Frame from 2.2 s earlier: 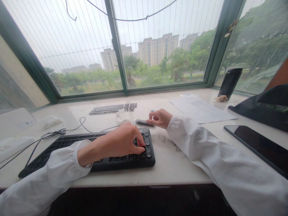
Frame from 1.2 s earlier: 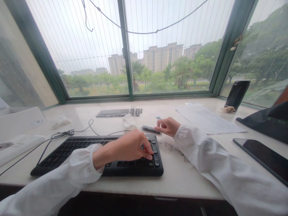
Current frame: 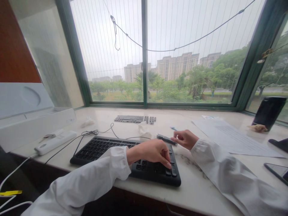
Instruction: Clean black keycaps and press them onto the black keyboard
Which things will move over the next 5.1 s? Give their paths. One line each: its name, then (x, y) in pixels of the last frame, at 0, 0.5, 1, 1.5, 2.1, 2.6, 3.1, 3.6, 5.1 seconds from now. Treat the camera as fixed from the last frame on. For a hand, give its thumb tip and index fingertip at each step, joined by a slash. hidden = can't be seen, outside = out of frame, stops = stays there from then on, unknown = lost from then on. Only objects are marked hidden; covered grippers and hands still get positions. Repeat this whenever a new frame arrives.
left hand: (173, 170)/(168, 164) (172, 172)/(168, 165) (172, 171)/(169, 164) (171, 167)/(170, 163) (165, 144)/(164, 143) (155, 120)/(155, 120) (155, 121)/(155, 120) (158, 121)/(157, 119) (137, 124)/(137, 125)
right hand: (170, 139)/(176, 142) (169, 139)/(175, 143) (171, 138)/(177, 142) (172, 138)/(177, 142) (172, 138)/(177, 141) (173, 138)/(176, 140) (173, 138)/(176, 140) (172, 137)/(176, 139) (155, 120)/(156, 121)

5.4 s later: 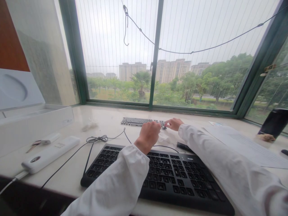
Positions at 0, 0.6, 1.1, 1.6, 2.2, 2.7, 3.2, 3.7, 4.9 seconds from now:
black keycap: hidden hidden hidden hidden hidden hidden (173, 136) (195, 158) (206, 176)
left hand: (158, 130)/(158, 131) (159, 131)/(158, 131) (159, 131)/(158, 131) (159, 131)/(158, 131) (159, 131)/(158, 131) (159, 131)/(158, 131) (173, 138)/(174, 135) (197, 163)/(192, 154) (204, 176)/(206, 178)
right hand: (165, 125)/(165, 126) (165, 124)/(167, 125) (164, 124)/(167, 125) (166, 124)/(167, 125) (168, 122)/(167, 123) (168, 121)/(167, 122) (186, 131)/(183, 131) (199, 152)/(196, 152) (209, 180)/(199, 170)

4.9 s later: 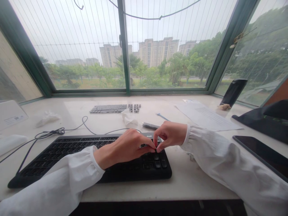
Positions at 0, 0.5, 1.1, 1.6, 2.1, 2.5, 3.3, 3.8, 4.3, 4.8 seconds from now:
left hand: (152, 151)/(156, 151) (153, 151)/(156, 153) (146, 154)/(154, 157) unknown
right hand: (157, 153)/(154, 145) (157, 153)/(155, 147) (157, 154)/(155, 147) (157, 154)/(156, 148) (155, 137)/(157, 135) (158, 124)/(160, 124) (161, 117)/(165, 122) (150, 110)/(153, 112) (141, 107)/(141, 106) (140, 105)/(141, 106)

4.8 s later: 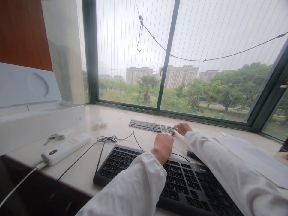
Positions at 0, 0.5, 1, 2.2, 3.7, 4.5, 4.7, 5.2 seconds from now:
white cleaning wipe: (175, 146) (174, 143) (184, 141) (183, 137) (180, 140) stops
black keycap: (174, 128) (181, 125) (182, 138) (185, 136) (181, 136) stops
left hand: (168, 143)/(169, 145) (170, 135)/(170, 135) (185, 137)/(181, 141) (179, 136)/(180, 136) (181, 136)/(182, 134) (180, 139)/(184, 135) (180, 139)/(185, 135) (182, 140)/(182, 139)
right hand: (175, 128)/(175, 129) (183, 126)/(182, 124) (186, 141)/(182, 139) (183, 142)/(184, 137) (183, 138)/(180, 137) (183, 139)/(182, 138) (182, 139)/(181, 137) (183, 140)/(181, 136)

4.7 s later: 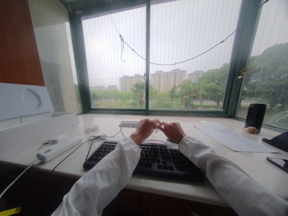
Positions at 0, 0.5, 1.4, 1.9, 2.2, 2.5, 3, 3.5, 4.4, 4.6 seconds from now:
white cleaning wipe: (157, 128) (157, 128) (158, 128) (157, 132) (156, 133) (156, 132) (153, 136) (153, 136) (156, 130) (156, 132)
left hand: (156, 126)/(160, 123) (157, 126)/(158, 127) (157, 126)/(155, 130) (158, 131)/(157, 133) (158, 131)/(159, 132) (157, 130)/(157, 131) (157, 132)/(159, 133) (159, 132)/(158, 135) (158, 126)/(157, 126) (158, 127)/(159, 127)
right hand: (158, 126)/(159, 126) (159, 127)/(160, 125) (158, 129)/(160, 127) (156, 135)/(159, 130) (158, 135)/(160, 132) (158, 132)/(159, 128) (158, 134)/(159, 131) (158, 134)/(158, 130) (159, 129)/(161, 129) (159, 128)/(161, 128)

